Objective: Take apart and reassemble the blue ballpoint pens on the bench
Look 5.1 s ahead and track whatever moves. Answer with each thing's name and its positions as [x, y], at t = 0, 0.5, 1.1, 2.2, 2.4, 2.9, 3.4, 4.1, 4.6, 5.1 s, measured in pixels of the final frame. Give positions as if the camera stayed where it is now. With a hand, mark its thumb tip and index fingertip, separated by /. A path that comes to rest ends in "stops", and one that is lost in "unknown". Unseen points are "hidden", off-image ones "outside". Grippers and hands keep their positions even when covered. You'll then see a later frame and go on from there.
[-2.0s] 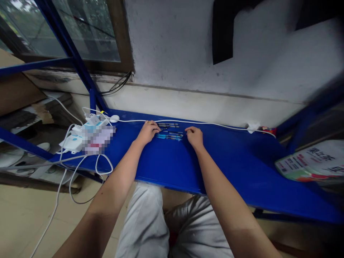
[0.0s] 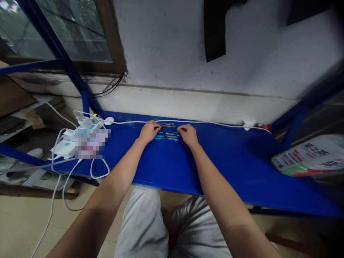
left hand: [159, 128]/[161, 128] [161, 128]/[163, 129] [162, 130]/[165, 130] [168, 129]/[169, 128] [168, 129]/[169, 128] [167, 128]/[168, 128] [167, 129]/[170, 128] [161, 130]/[164, 133] [163, 132]/[166, 134] [159, 130]/[164, 130]
right hand: [179, 129]/[177, 130] [180, 128]/[177, 130] [178, 129]/[175, 130] [171, 129]/[169, 129] [172, 128]/[171, 129] [174, 126]/[173, 127] [171, 129]/[170, 130] [183, 134]/[179, 133] stops

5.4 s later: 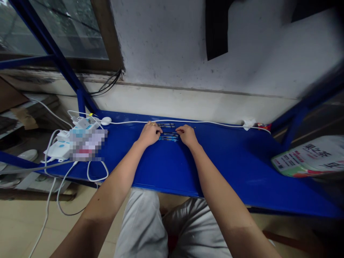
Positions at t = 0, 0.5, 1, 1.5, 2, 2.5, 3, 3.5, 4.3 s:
left hand: [158, 132]/[163, 133] [157, 131]/[161, 131] [154, 129]/[156, 128] [155, 121]/[151, 122] [156, 121]/[152, 122] [157, 120]/[152, 121] [157, 119]/[152, 122] [149, 118]/[145, 119] [150, 120]/[147, 121]

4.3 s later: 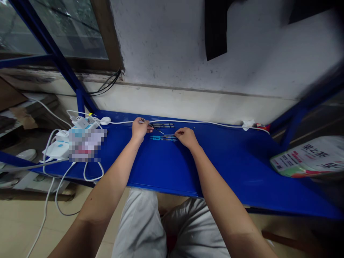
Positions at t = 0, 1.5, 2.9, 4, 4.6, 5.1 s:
clear ballpoint pen with dark grip: [170, 135] [165, 125] [163, 124] stops
left hand: [150, 120]/[146, 121] [161, 120]/[158, 120] [163, 119]/[161, 117] [165, 120]/[164, 121] stops
right hand: [177, 134]/[174, 135] [174, 128]/[172, 128] [167, 132]/[165, 135] [163, 134]/[162, 135] stops

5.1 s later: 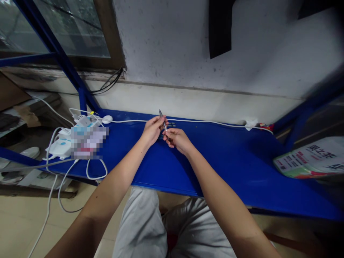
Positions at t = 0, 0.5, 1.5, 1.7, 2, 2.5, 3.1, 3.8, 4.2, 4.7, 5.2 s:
clear ballpoint pen with dark grip: [163, 122] [162, 125] [166, 126] [168, 125] [168, 125] [170, 126] [169, 127] [169, 126] [168, 136] [167, 143] [164, 144]
left hand: [165, 118]/[165, 118] [166, 119]/[165, 119] [155, 112]/[163, 118] [152, 110]/[164, 117] [151, 110]/[164, 118] [152, 112]/[165, 119] [152, 111]/[164, 120] [150, 111]/[163, 122] [164, 135]/[163, 131] [161, 143]/[160, 140] [162, 142]/[166, 134]
right hand: [163, 132]/[164, 135] [162, 132]/[163, 135] [185, 119]/[178, 120] [185, 119]/[179, 120] [186, 119]/[180, 121] [186, 118]/[179, 120] [185, 121]/[183, 121] [184, 119]/[180, 122] [175, 133]/[175, 134] [173, 140]/[173, 139] [182, 133]/[179, 131]

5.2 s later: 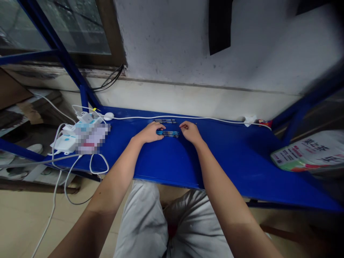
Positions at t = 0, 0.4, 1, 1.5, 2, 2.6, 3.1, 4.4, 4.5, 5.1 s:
clear ballpoint pen with dark grip: [167, 122] [167, 122] [165, 124] [163, 122] [164, 121] [164, 121] [165, 120] [167, 122] [175, 125] [180, 128]
left hand: [163, 137]/[167, 130] [163, 130]/[164, 127] [156, 125]/[155, 122] [159, 114]/[158, 117] [164, 116]/[162, 117] [164, 115]/[162, 117] [166, 118]/[163, 114] [162, 114]/[158, 118] [161, 113]/[157, 118] [153, 117]/[150, 118]
right hand: [182, 129]/[179, 127] [181, 127]/[178, 124] [175, 127]/[175, 121] [168, 129]/[168, 131] [168, 127]/[170, 131] [168, 125]/[170, 130] [168, 126]/[169, 130] [172, 126]/[170, 124] [172, 126]/[170, 123] [180, 129]/[175, 127]

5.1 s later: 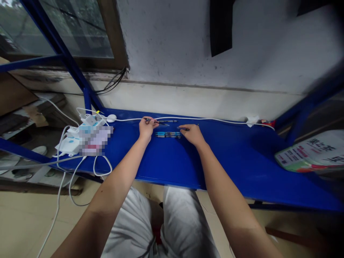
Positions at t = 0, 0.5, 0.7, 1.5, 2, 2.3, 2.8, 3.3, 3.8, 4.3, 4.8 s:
clear ballpoint pen with dark grip: [183, 129] [182, 130] [182, 129] [179, 128] [174, 130] stops
dark pen grip section: [148, 120] [147, 122] [148, 122] [146, 121] [155, 120] [155, 119] [158, 122] [156, 123] [153, 123] hidden hidden
thin pen refill: hidden hidden hidden hidden [170, 122] [172, 124] [179, 126] [173, 126] [178, 126] stops
left hand: [155, 119]/[152, 120] [154, 119]/[151, 121] [154, 119]/[151, 120] [151, 118]/[149, 119] [161, 115]/[158, 118] [161, 117]/[160, 117] [162, 124]/[163, 124] [160, 127]/[158, 122] [156, 122]/[157, 125] [151, 124]/[153, 127] [152, 124]/[154, 125]
right hand: [182, 130]/[177, 128] [182, 131]/[180, 130] [182, 131]/[180, 129] [178, 129]/[177, 129] [177, 125]/[174, 126] [180, 125]/[177, 126] [184, 127]/[181, 127] [177, 126]/[174, 126] [186, 124]/[183, 125] [185, 125]/[182, 127] [184, 126]/[181, 127]

